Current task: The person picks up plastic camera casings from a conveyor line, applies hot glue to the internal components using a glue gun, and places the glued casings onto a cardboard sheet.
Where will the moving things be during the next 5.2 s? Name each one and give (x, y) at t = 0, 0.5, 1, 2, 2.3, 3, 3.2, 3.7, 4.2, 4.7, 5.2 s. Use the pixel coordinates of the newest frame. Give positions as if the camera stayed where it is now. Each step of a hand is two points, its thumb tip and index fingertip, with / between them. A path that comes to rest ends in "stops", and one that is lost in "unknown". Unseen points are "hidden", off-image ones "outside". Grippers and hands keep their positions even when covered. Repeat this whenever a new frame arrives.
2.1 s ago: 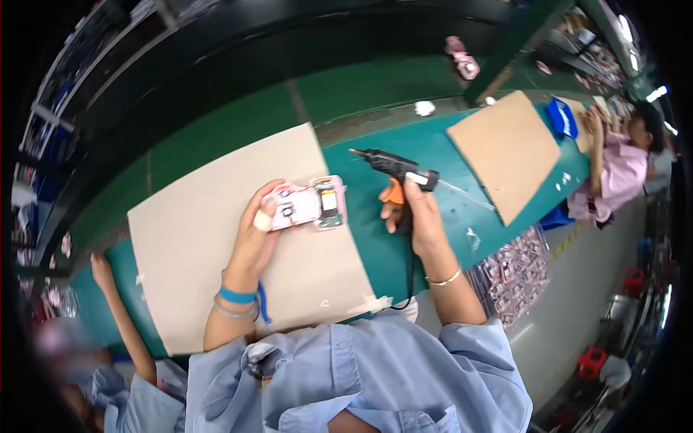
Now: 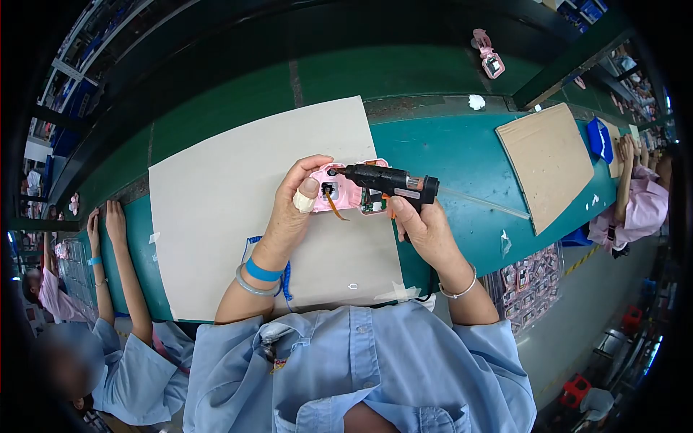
black hot glue gun: (388, 182) (387, 182) (390, 190) (428, 164) (427, 165) (458, 171) (469, 172) (478, 168) (476, 171) (488, 173) (484, 173)
pink two-part camera casing: hidden (347, 190) (349, 192) (208, 212) (153, 210) (101, 240) stops
pink two-part camera casing: (487, 54) (487, 54) (487, 54) (487, 54) (487, 54) (487, 54) (487, 54) (379, 54) (367, 61) (319, 105) (322, 180)
right hand: (394, 200)/(391, 204) (392, 202)/(391, 197) (390, 209)/(391, 203) (443, 176)/(423, 176) (443, 174)/(421, 182) (470, 186)/(441, 205) (480, 185)/(452, 201) (486, 183)/(463, 196) (481, 180)/(454, 191) (492, 185)/(463, 195) (487, 186)/(457, 197)

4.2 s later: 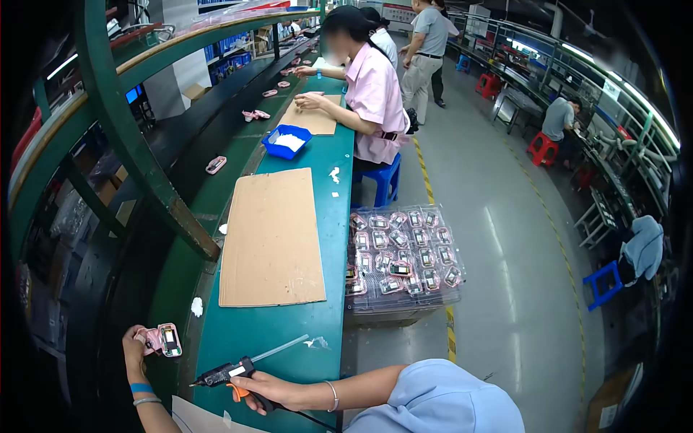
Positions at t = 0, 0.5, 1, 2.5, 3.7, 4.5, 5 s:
black hot glue gun: (227, 375) (225, 375) (225, 378) outside outside outside (221, 421)
pink two-part camera casing: (159, 340) (181, 416) outside outside outside outside outside
left hand: (142, 333)/(143, 328) (159, 413)/(159, 407) outside outside stops
right hand: (233, 377)/(239, 396) (234, 377)/(239, 398) (233, 383)/(240, 402) outside outside outside (229, 421)/(232, 425)

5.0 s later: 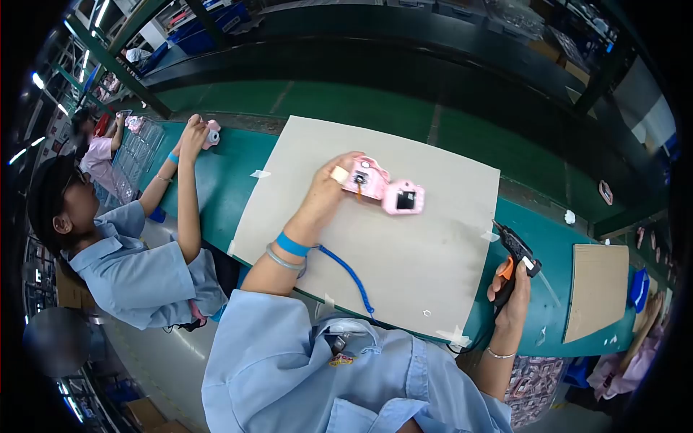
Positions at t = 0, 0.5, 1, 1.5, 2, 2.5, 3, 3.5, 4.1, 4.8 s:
black hot glue gun: (516, 249) (526, 252) (577, 283) (592, 297) (553, 220) (495, 174) (502, 178) (498, 178) (506, 185) (499, 180)
pink two-part camera casing: (384, 187) (259, 143) (257, 140) (257, 140) (257, 140) (257, 140) hidden hidden hidden hidden
pink camera casing half with ribbon cable: (605, 193) (605, 193) (605, 193) (605, 193) (605, 193) (566, 172) (540, 196) (591, 271) (596, 274) (603, 284)
left hand: (353, 160)/(364, 156) (270, 139)/(276, 131) (481, 125)/(485, 122) (580, 246)/(582, 247) (546, 252)/(548, 237) (500, 201)/(497, 194) (504, 200)/(501, 194) (500, 201)/(498, 193) (509, 200)/(505, 200) (501, 199)/(498, 194)
right hand: (523, 262)/(508, 257) (529, 263)/(506, 271) (576, 295)/(559, 291) (589, 307)/(582, 296) (568, 246)/(562, 229) (582, 170)/(598, 178) (577, 224)/(597, 207) (607, 286)/(619, 291) stops

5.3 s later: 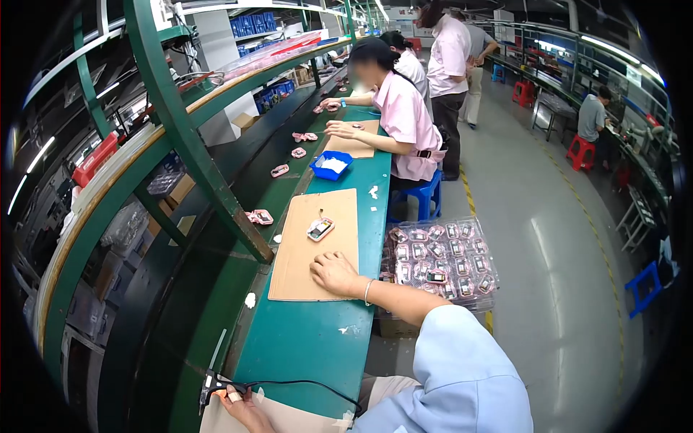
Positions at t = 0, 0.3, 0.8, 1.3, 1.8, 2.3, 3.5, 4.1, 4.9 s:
black hot glue gun: (213, 386) (213, 387) (213, 386) (212, 388) (210, 385) (210, 385) (250, 420) (237, 421) (253, 372)
pink two-part camera casing: (259, 218) (259, 218) (259, 218) (259, 218) (259, 218) (223, 243) (227, 401) (220, 432) (237, 420)
left hand: (225, 388)/(226, 386) (226, 388)/(227, 386) (224, 386)/(225, 383) (228, 389)/(225, 387) (227, 388)/(223, 388) (227, 389)/(224, 390) (288, 431)/(276, 426) outside/(260, 432) (212, 431)/(205, 423)
right hand: (315, 275)/(316, 268) (317, 274)/(318, 269) (318, 271)/(320, 267) (311, 253)/(307, 250) (251, 238)/(248, 227) (241, 246)/(238, 244) (243, 397)/(237, 396) (246, 415)/(235, 410) (261, 379)/(254, 376)

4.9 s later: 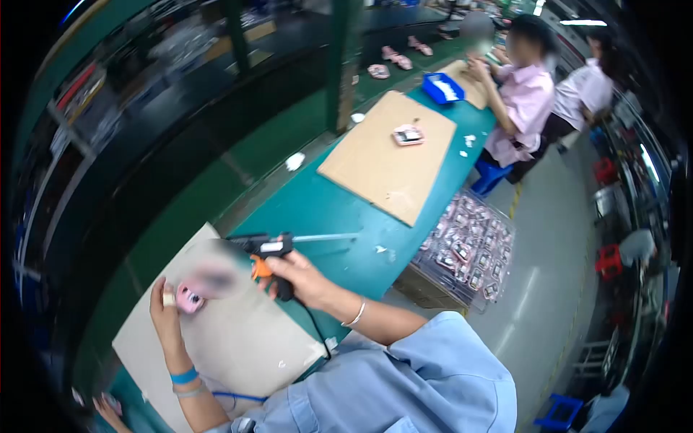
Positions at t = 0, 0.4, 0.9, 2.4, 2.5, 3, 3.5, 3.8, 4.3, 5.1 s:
black hot glue gun: (263, 248) (261, 249) (267, 245) (221, 296) (221, 296) (221, 298) (222, 298) (221, 298) (225, 300) (226, 302)
pink two-part camera casing: (201, 289) (200, 284) (194, 289) (199, 314) (202, 316) (207, 317) stops
left hand: (168, 293)/(164, 279) (185, 290)/(188, 276) (176, 295)/(172, 278) (165, 322)/(176, 302) (167, 324)/(179, 302) (170, 325)/(184, 302) (174, 326)/(183, 305) (173, 327)/(184, 304) (175, 327)/(186, 304) (176, 325)/(179, 308)
right hand: (270, 262)/(260, 253) (274, 265)/(262, 259) (281, 260)/(267, 258) (237, 307)/(227, 303) (236, 310)/(228, 304) (236, 312)/(232, 306) (236, 314)/(234, 307) (237, 314)/(235, 308) (241, 316)/(237, 308) (242, 309)/(239, 306)

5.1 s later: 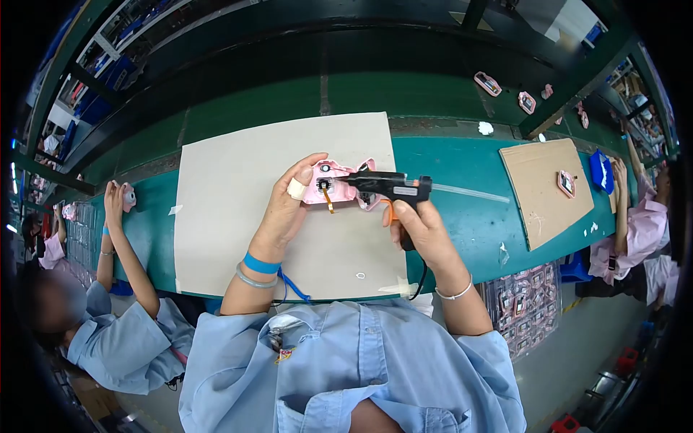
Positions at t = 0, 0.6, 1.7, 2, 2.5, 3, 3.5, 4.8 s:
black hot glue gun: (388, 187) (404, 173) (422, 154) (337, 118) (345, 117) (349, 118) (355, 118) (347, 116)
pink two-part camera casing: (339, 184) (209, 180) (188, 189) (188, 189) (188, 189) hidden hidden hidden
pink camera casing half: (487, 83) (487, 83) (487, 83) (487, 83) (452, 78) (567, 166) (578, 244) (588, 178)
pink camera casing half: (526, 102) (526, 102) (526, 102) (526, 102) (526, 102) (526, 102) (526, 102) (473, 87)
left hand: (313, 169)/(326, 158) (174, 189)/(178, 176) (428, 194)/(428, 190) (359, 141)/(357, 139) (362, 140)/(359, 141) (364, 140)/(362, 138) (367, 142)/(365, 140) (361, 141)/(358, 137)
right hand: (401, 204)/(393, 200) (418, 185)/(402, 184) (429, 186)/(419, 176) (450, 112)/(456, 102) (444, 87)/(456, 80) (557, 169)/(572, 165) (564, 243)/(578, 244) (469, 92)/(489, 89)

